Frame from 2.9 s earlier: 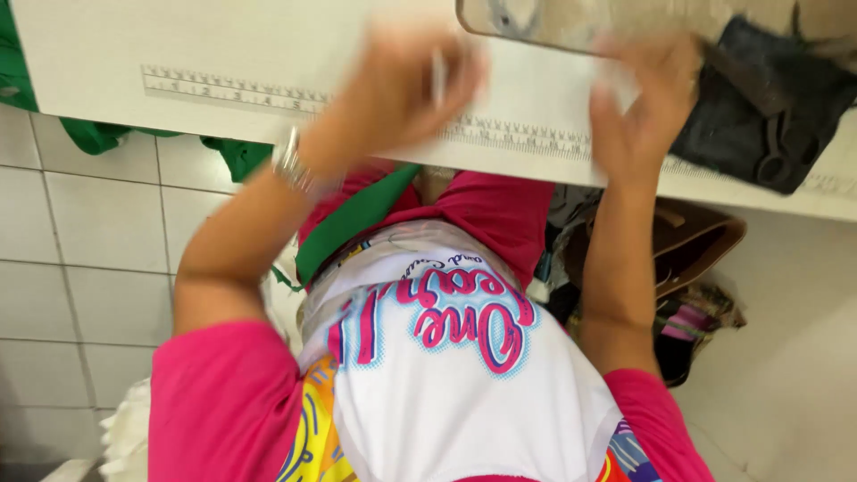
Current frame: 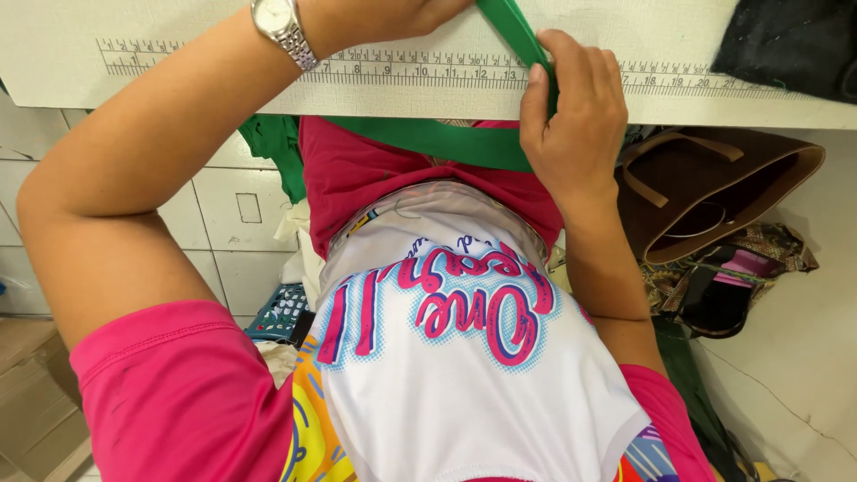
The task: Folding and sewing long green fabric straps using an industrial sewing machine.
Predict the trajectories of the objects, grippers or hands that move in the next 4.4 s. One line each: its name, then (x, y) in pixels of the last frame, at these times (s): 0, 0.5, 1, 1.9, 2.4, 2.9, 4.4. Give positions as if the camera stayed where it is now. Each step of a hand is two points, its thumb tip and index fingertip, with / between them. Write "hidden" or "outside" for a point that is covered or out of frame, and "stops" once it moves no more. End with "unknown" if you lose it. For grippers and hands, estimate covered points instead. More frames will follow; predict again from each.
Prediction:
long green fabric strap: (516, 33) (513, 36) (524, 105) (489, 65) (500, 70) (531, 59) (468, 117)
right hand: (539, 68)/(539, 48) (545, 54)/(543, 63) (521, 74)/(532, 64) (507, 15)/outside outside outside (468, 132)/(465, 127)

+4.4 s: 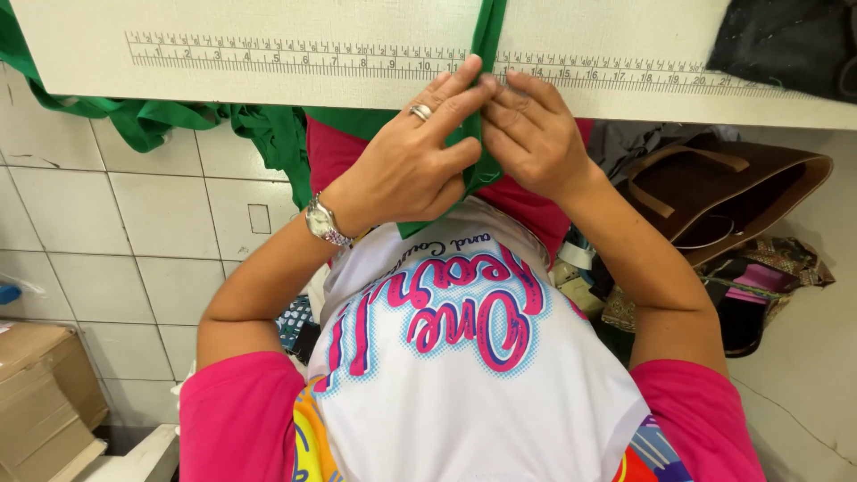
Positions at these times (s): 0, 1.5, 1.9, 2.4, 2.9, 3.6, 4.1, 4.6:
long green fabric strap: (479, 94) (486, 54) (478, 56) (472, 30) (457, 98) (466, 97) (480, 56) (476, 92)
left hand: (455, 160)/(458, 158) outside outside outside (454, 107)/(456, 85) (448, 134)/(452, 130) (467, 130)/(472, 115) outside
right hand: (479, 114)/(476, 111) (490, 79)/(484, 86) outside outside unknown

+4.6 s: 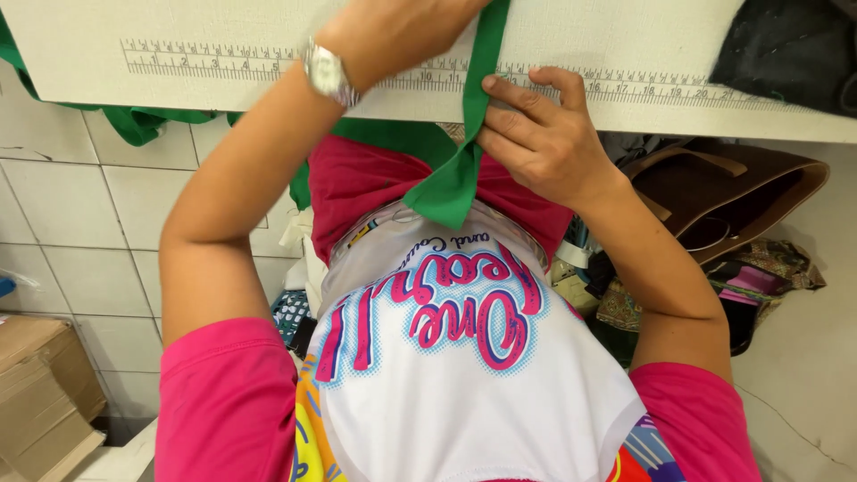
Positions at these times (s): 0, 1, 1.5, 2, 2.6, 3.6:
long green fabric strap: (474, 107) (489, 48) (489, 36) (459, 87) (462, 149) (487, 91)
right hand: (475, 119)/(482, 134) outside/(511, 16) outside outside (471, 132)/(464, 121) (487, 119)/(495, 138)

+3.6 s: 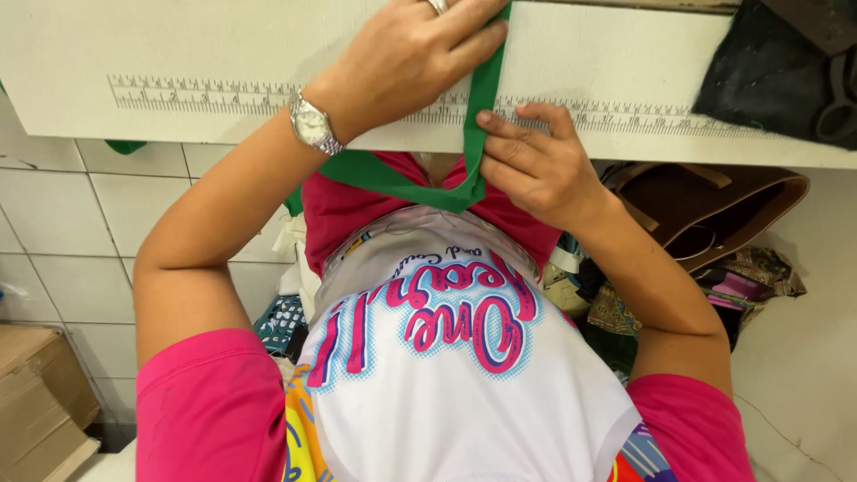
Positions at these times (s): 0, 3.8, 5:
large black scissors: (830, 54) hidden (649, 67)
left hand: (479, 31)/(494, 27) (486, 68)/(482, 72) (501, 276)/(491, 259)
right hand: (478, 149)/(487, 166) (813, 56)/(832, 9) (553, 95)/(572, 83)

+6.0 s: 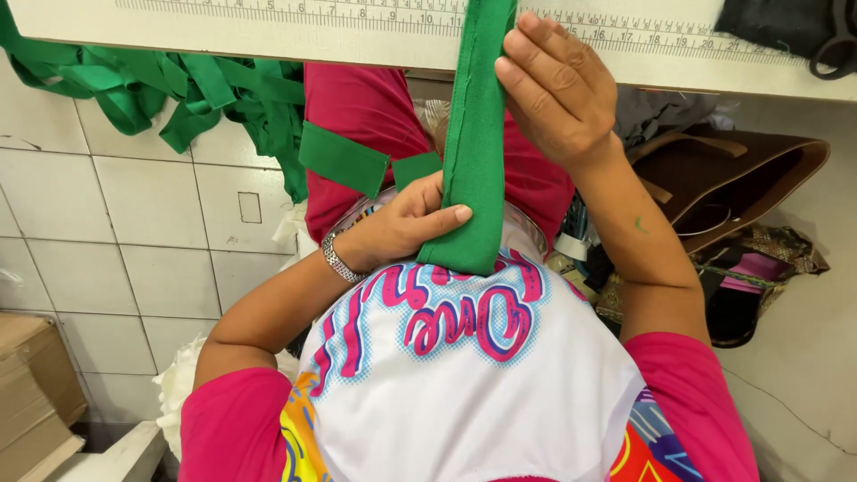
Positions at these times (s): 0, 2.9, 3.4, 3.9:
long green fabric strap: (477, 141) outside outside (469, 50)
left hand: (467, 213)/(487, 194) outside unknown
right hand: (496, 73)/(498, 64) outside outside outside

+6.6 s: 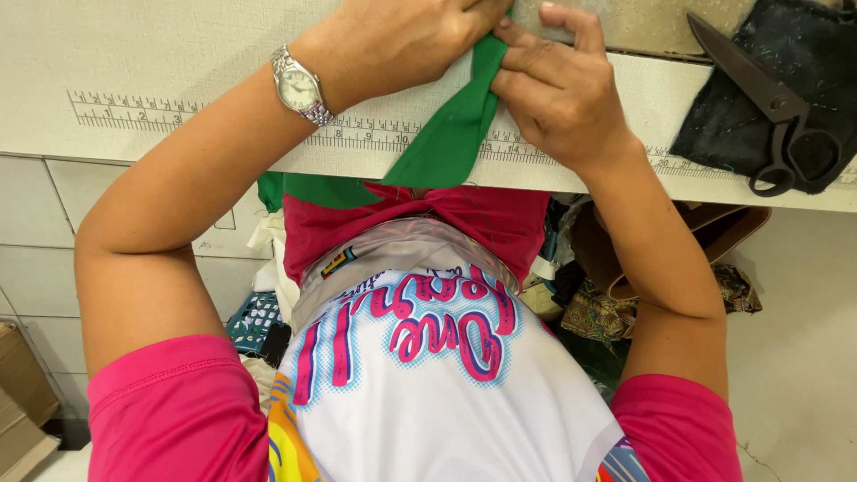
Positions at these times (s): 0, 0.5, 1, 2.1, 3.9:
long green fabric strap: (453, 131) (446, 116) (454, 170) (484, 131) (494, 91)
right hand: (501, 69)/(494, 84) (522, 7)/(501, 23) unknown

